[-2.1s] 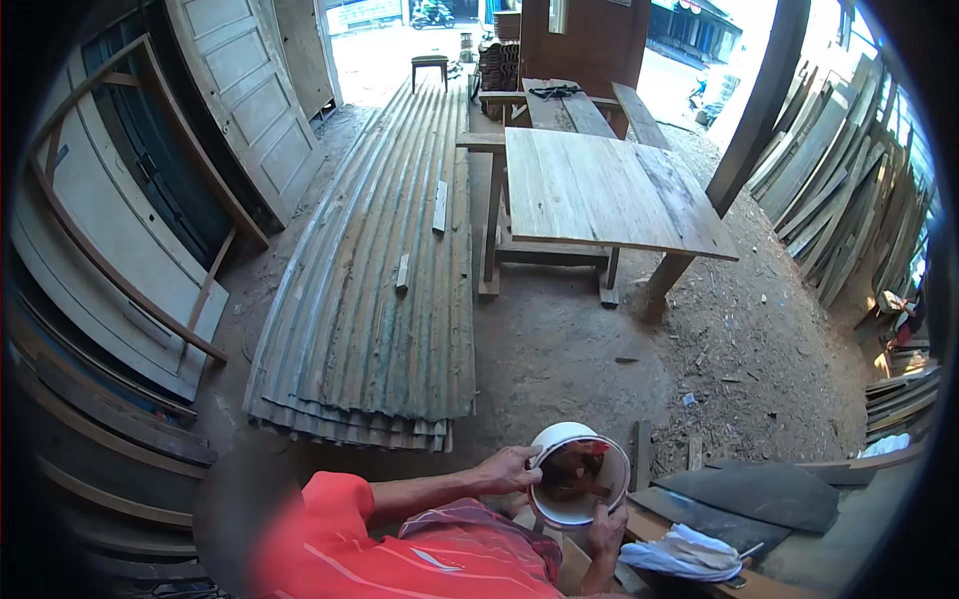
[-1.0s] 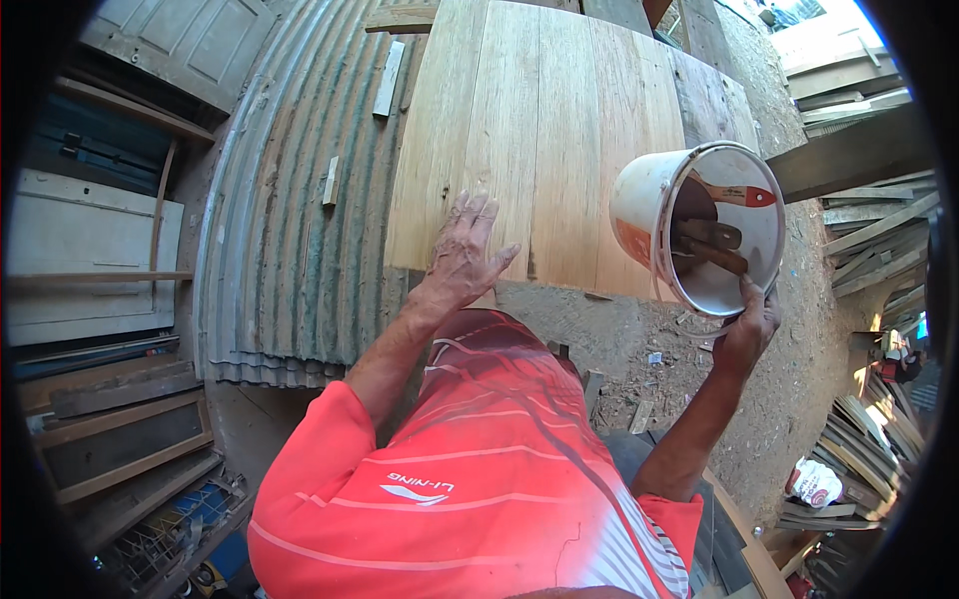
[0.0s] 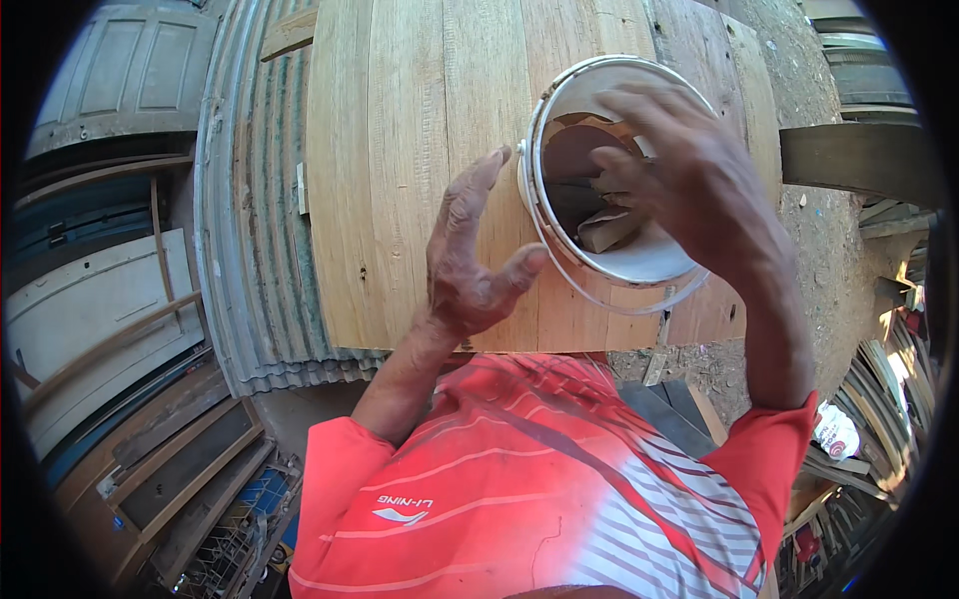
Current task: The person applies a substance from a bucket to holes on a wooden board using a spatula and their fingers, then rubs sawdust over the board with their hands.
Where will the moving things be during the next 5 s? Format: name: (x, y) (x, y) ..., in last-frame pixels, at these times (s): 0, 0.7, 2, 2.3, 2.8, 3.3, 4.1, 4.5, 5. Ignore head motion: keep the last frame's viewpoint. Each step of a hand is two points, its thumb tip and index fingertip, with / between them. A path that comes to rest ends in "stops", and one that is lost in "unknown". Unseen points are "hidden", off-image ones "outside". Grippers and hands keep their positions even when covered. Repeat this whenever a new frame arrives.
small white glue bottle: hidden hidden hidden hidden hidden hidden (646, 141) (701, 131) hidden
paintbrush with red-tipped handle: (622, 135) (610, 199) (645, 250) (643, 245) (633, 236) (629, 240) (587, 214) stops
left hand: (547, 257)/(490, 156) (540, 283)/(487, 190) (614, 276)/(617, 229) (610, 276)/(612, 226) (615, 266)/(617, 216) (624, 270)/(623, 220) (581, 257)/(584, 197) (585, 143)/(581, 80) (577, 128)/(592, 71)
right hand: (618, 144)/(621, 104) (655, 266)/(624, 222) (574, 150)/(581, 153) (564, 150)/(576, 154) (578, 140)/(586, 144) (595, 149)/(610, 142) (681, 120)/(691, 131) (796, 134)/(782, 148) unknown

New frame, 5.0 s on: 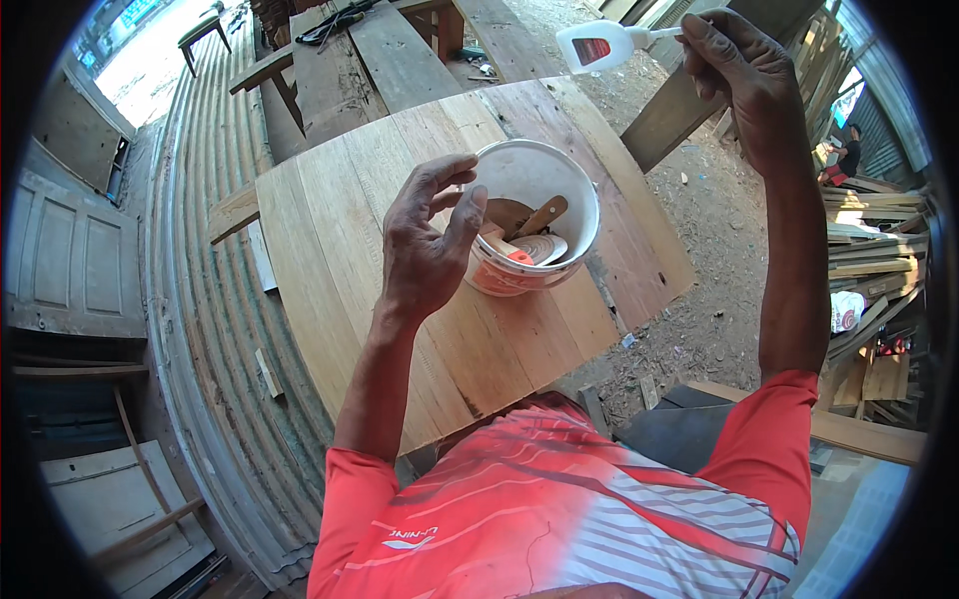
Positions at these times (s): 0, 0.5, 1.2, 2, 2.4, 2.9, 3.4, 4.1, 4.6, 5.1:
wooden-handled putty knife: (539, 217) (539, 217) (539, 217) (539, 217) (539, 217) (539, 217) (529, 214) (516, 272) (425, 326) (362, 332)
small white glue bottle: (607, 45) (792, 38) (677, 332) (595, 330) (572, 330) (507, 347) (439, 362) (319, 367) (333, 363) (333, 363)
left hand: (477, 192)/(471, 159) (563, 217)/(555, 180) (674, 345)/(665, 338) (595, 339)/(595, 328) (573, 336)/(577, 333) (529, 349)/(530, 319) (447, 362)/(442, 345) (323, 365)/(317, 354) (336, 364)/(332, 357) (336, 367)/(333, 356)
right hand: (702, 27)/(683, 38) (876, 82)/(853, 86) (691, 318)/(688, 328) (606, 311)/(604, 331) (592, 297)/(585, 325) (619, 227)/(627, 234) (550, 205)/(547, 203) (574, 267)/(570, 230) (404, 333)/(403, 324) (341, 346)/(346, 343)

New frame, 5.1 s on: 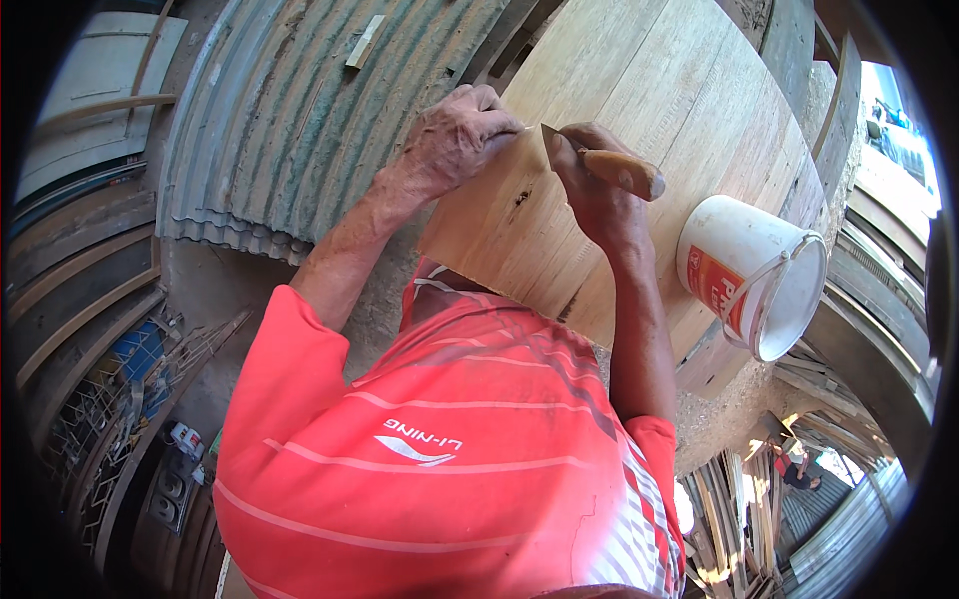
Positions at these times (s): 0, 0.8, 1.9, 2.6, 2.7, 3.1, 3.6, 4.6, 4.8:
wooden-handled putty knife: (592, 159) (556, 159) (553, 159) (553, 153) (555, 162) (539, 199) (590, 204) (630, 263) (630, 255)
small white glue bottle: (509, 130) (475, 132) (475, 130) (463, 140) (461, 140) (449, 141) (433, 149) (648, 92) (706, 95)
left hand: (507, 137)/(517, 125) (475, 137)/(481, 127) (476, 136)/(484, 127) (482, 144)/(482, 132) (481, 146)/(479, 131) (466, 147)/(465, 135) (454, 151)/(458, 141) (641, 83)/(637, 73) (706, 81)/(702, 69)
right hand: (557, 141)/(561, 143) (517, 141)/(523, 140) (515, 155)/(520, 138) (516, 152)/(535, 156) (517, 158)/(537, 162) (508, 187)/(527, 185) (551, 182)/(556, 185) (626, 279)/(649, 275) (636, 315)/(663, 296)

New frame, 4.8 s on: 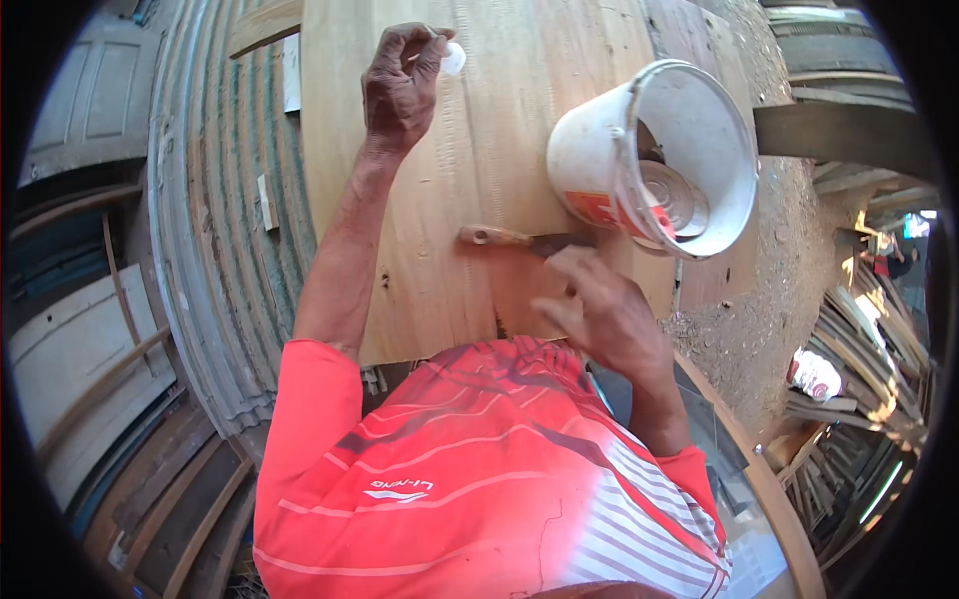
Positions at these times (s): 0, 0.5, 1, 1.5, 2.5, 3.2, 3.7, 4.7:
wooden-handled putty knife: (524, 241) (524, 241) (524, 241) (524, 241) (502, 231) (475, 280) (466, 283) (466, 283)
small white glue bottle: (450, 57) (511, 49) (517, 52) (509, 49) (519, 53) stops
left hand: (442, 43)/(432, 36) (511, 54)/(502, 32) (513, 57)/(505, 33) (514, 64)/(480, 14) (595, 262)/(592, 213) (454, 306)/(444, 281) (445, 197)/(427, 169) (418, 137)/(422, 111)
right hand: (550, 302)/(564, 265) (645, 141)/(641, 132) (605, 145)/(603, 145) (684, 151)/(685, 132) (538, 158)/(542, 150) (482, 127)/(482, 92) (461, 132)/(477, 78) (445, 129)/(470, 73)

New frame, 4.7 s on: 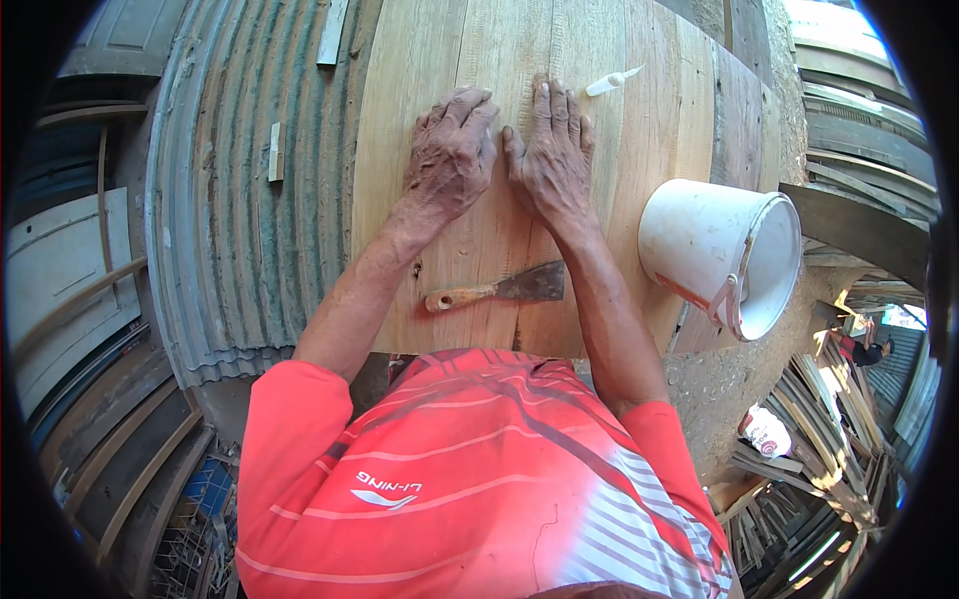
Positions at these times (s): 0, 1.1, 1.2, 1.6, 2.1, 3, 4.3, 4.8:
left hand: (480, 128)/(492, 103) (500, 103)/(508, 73) (506, 102)/(514, 72) (515, 104)/(522, 70) (530, 146)/(541, 106) (521, 122)/(519, 90) (524, 102)/(531, 65) (523, 109)/(525, 73)
right hand: (504, 127)/(545, 80) (505, 149)/(545, 102) (507, 140)/(548, 91) (507, 179)/(552, 130) (523, 176)/(563, 130) (509, 150)/(537, 104) (524, 152)/(574, 113) (527, 155)/(562, 111)

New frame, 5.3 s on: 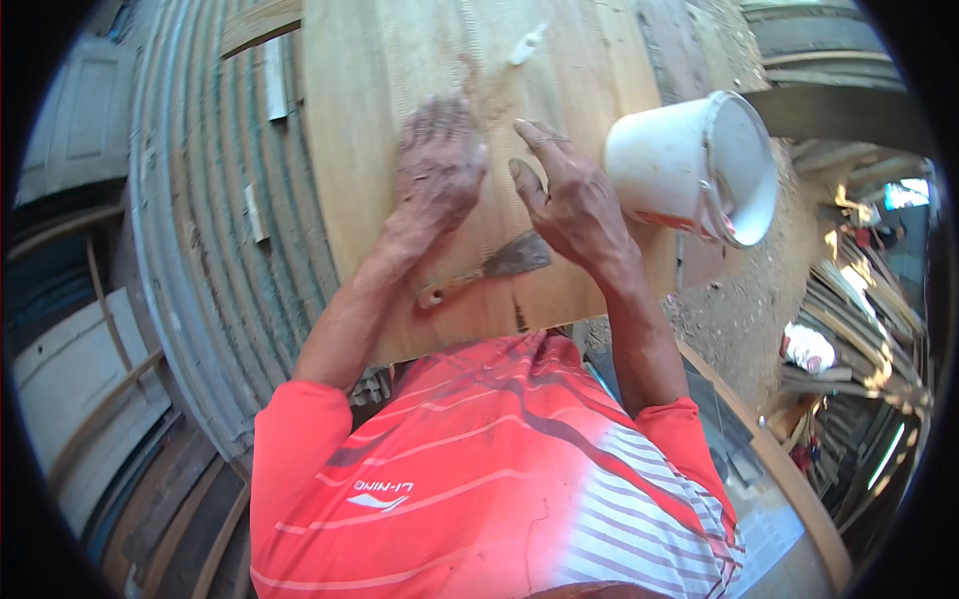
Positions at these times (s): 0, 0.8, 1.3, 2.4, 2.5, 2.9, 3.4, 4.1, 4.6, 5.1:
left hand: (483, 149)/(465, 103) (497, 142)/(465, 89) (463, 158)/(467, 112) (481, 174)/(477, 132) (476, 171)/(472, 129) (467, 172)/(470, 125) stops
right hand: (528, 165)/(531, 125) (684, 151)/(680, 121) (697, 139)/(693, 111) (504, 135)/(509, 117) (506, 138)/(513, 111) (478, 167)/(499, 115) (477, 155)/(499, 104) (475, 188)/(491, 129) (480, 206)/(506, 150) (478, 221)/(505, 164)

